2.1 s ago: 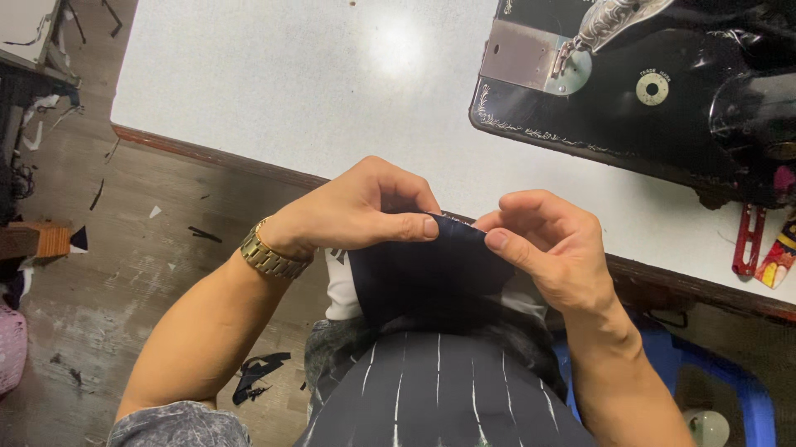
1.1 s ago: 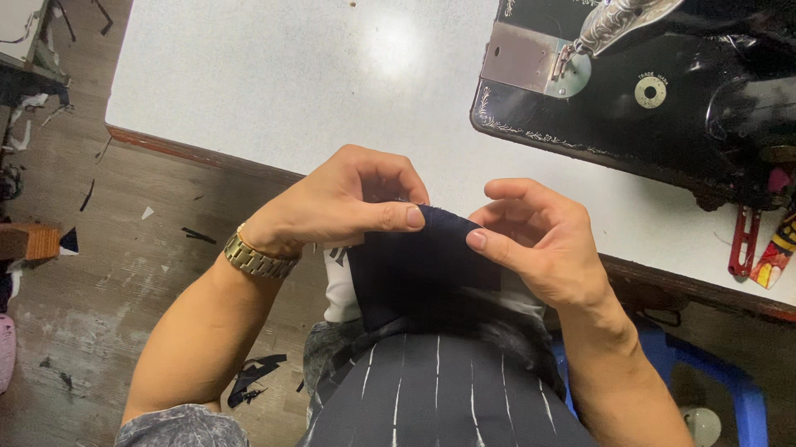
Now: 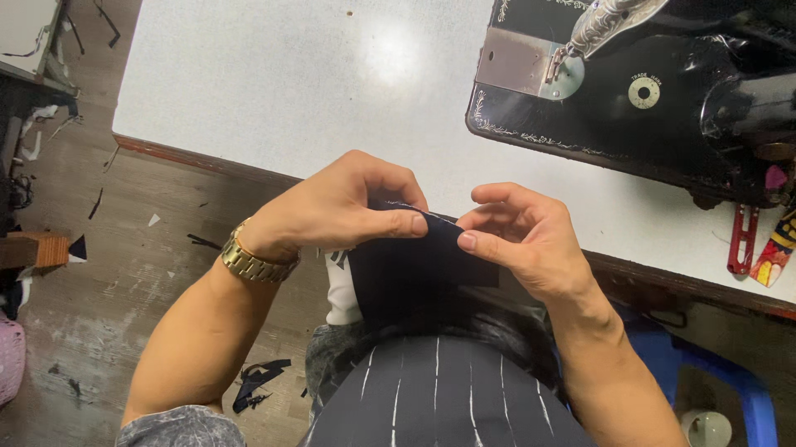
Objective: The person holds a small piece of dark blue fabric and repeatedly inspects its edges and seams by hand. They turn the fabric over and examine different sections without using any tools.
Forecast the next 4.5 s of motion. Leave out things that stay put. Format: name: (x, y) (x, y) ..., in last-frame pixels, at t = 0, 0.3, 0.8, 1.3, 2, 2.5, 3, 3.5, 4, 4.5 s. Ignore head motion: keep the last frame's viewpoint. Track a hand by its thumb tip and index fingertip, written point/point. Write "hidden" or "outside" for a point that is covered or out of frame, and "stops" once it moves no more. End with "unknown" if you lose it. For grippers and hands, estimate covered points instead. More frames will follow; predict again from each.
dark blue fabric piece with a curved edge: (429, 258) (432, 261) (428, 252) (450, 229) (471, 190) (468, 208) (464, 227) (452, 225) (446, 225) (439, 227)
left hand: (426, 234)/(422, 227) (446, 228)/(436, 228) (426, 220)/(419, 221) (421, 241)/(428, 215) (441, 129)/(448, 130) (423, 177)/(428, 176) (452, 192)/(451, 194) (429, 194)/(431, 194) (425, 185)/(427, 185) (418, 186)/(422, 181)
right hand: (464, 244)/(472, 199) (450, 233)/(463, 189) (458, 239)/(468, 195) (516, 240)/(534, 180) (533, 135)/(536, 99) (535, 170)/(533, 133) (476, 188)/(477, 143) (489, 181)/(488, 130) (472, 186)/(470, 135) (464, 193)/(461, 141)

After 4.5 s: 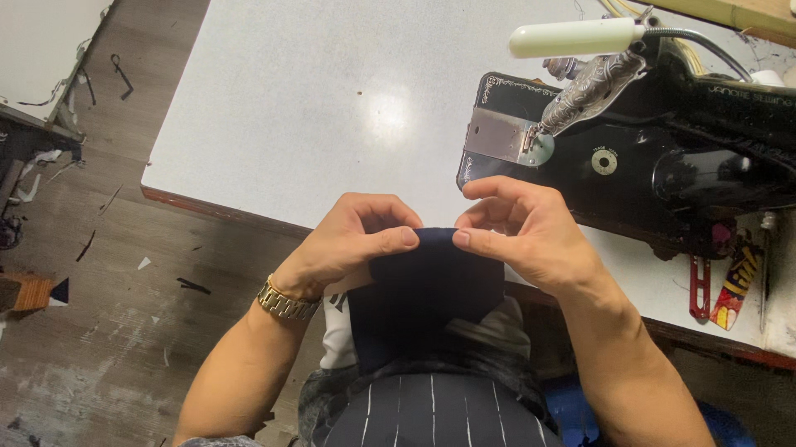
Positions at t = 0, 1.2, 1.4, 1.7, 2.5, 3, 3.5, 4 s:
dark blue fabric piece with a curved edge: (438, 273) (431, 278) (430, 273) (428, 272) (424, 272) (410, 262) stops
left hand: (420, 237)/(422, 232) (425, 239)/(424, 237) (415, 238)/(416, 238) (410, 232)/(412, 233) (412, 237)/(411, 236) (396, 231)/(395, 224) (422, 232)/(416, 235) (412, 226)/(407, 227)
right hand: (459, 244)/(456, 198) (438, 241)/(444, 198) (449, 241)/(457, 203) (439, 238)/(445, 199) (446, 247)/(452, 209) (451, 262)/(454, 221) (439, 256)/(446, 219) (449, 254)/(453, 219)

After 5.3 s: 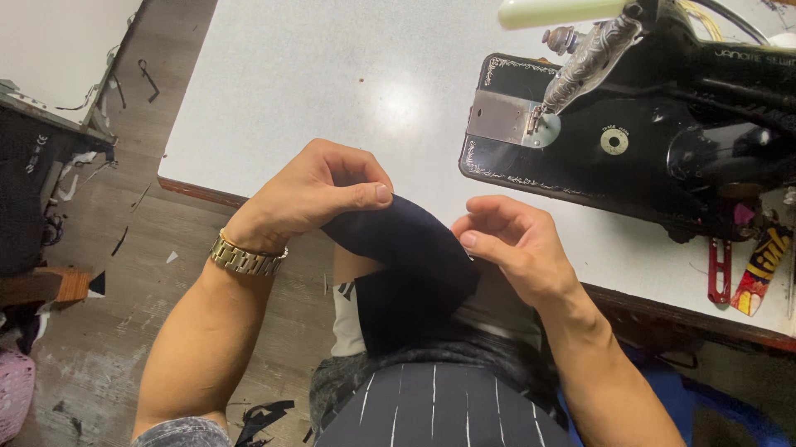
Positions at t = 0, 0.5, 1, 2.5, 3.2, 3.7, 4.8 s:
dark blue fabric piece with a curved edge: (408, 248) (404, 239) (460, 233) (465, 222) (461, 245) (458, 263) (453, 258)
left hand: (396, 198)/(393, 200) (376, 191)/(377, 193) (414, 196)/(396, 210) (424, 225)/(427, 193) (440, 218)/(442, 184) (456, 230)/(453, 215) (442, 206)/(443, 207)
right hand: (461, 240)/(466, 209) (465, 253)/(467, 216) (529, 243)/(526, 204) (538, 211)/(534, 176) (522, 207)/(525, 170) (463, 222)/(452, 180) (466, 223)/(458, 169)

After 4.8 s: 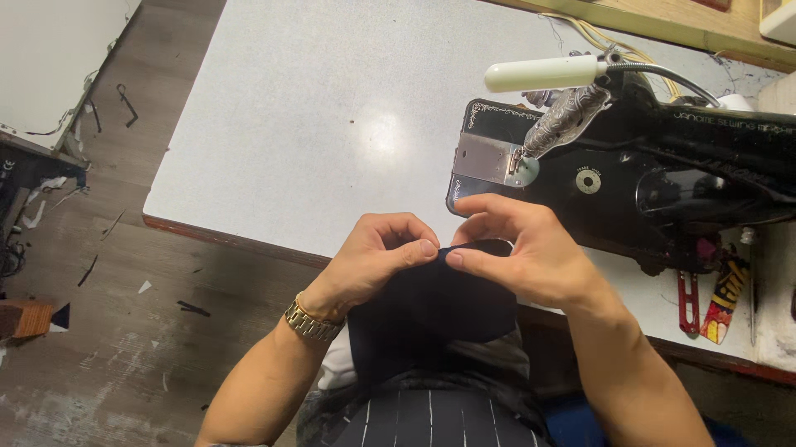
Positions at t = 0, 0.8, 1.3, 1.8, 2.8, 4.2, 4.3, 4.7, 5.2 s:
dark blue fabric piece with a curved edge: (448, 294) (442, 290) (440, 292) (442, 282) (429, 296) (472, 288) (460, 278) (461, 257) (453, 255)
left hand: (436, 244)/(436, 244) (418, 245)/(421, 250) (426, 243)/(428, 245) (418, 269)/(425, 243) (432, 256)/(430, 256) (385, 291)/(396, 284) (389, 264)/(401, 261) (404, 250)/(410, 232) (417, 231)/(417, 225)
right hand: (460, 261)/(450, 208) (466, 248)/(454, 199) (447, 252)/(440, 203) (466, 254)/(455, 203) (442, 262)/(444, 220) (587, 253)/(592, 190) (544, 238)/(556, 193) (530, 237)/(536, 199) (503, 230)/(508, 195)

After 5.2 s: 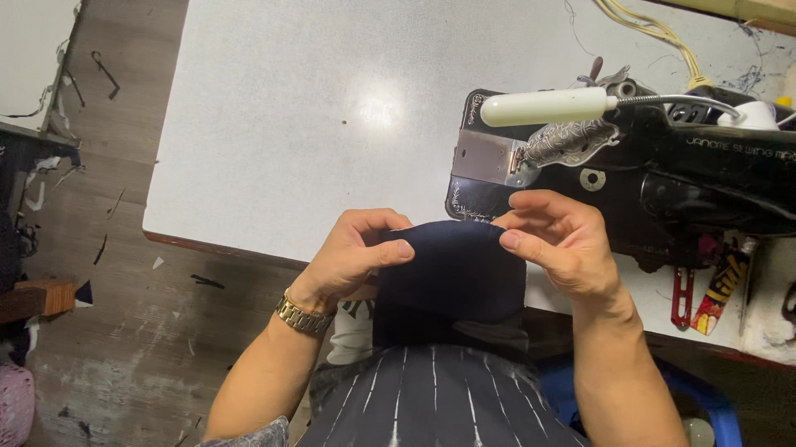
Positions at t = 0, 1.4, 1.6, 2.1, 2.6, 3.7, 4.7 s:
dark blue fabric piece with a curved edge: (453, 268) (438, 287) (437, 290) (431, 291) (427, 284) (413, 261) (406, 263)
left hand: (417, 249)/(417, 241) (415, 255)/(420, 249) (425, 253)/(426, 255) (407, 252)/(410, 254) (415, 252)/(414, 253) (401, 227)/(399, 225) (387, 208)/(388, 216)
right hand: (503, 239)/(509, 201) (451, 252)/(457, 212) (432, 261)/(442, 217) (431, 258)/(436, 219) (453, 259)/(455, 219) (449, 247)/(454, 204) (456, 248)/(459, 213)

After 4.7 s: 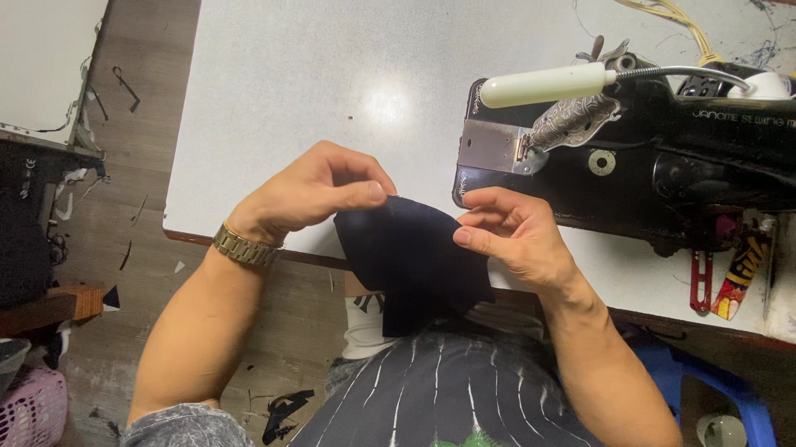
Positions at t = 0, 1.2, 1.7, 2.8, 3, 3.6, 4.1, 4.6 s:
dark blue fabric piece with a curved edge: (413, 251) (414, 251) (414, 257) (406, 251) (407, 254) (402, 250) (471, 256) (477, 234)
left hand: (391, 194)/(393, 203) (414, 201)/(413, 207) (423, 209)/(419, 214) (422, 206)/(419, 209) (425, 208)/(421, 213) (413, 207)/(410, 210) (427, 229)/(427, 229) (455, 180)/(457, 182)
right hand: (463, 236)/(466, 202) (455, 229)/(459, 190) (436, 221)/(443, 179) (451, 225)/(455, 191) (441, 228)/(446, 191) (462, 258)/(454, 211) (566, 245)/(573, 194) (536, 206)/(545, 169)

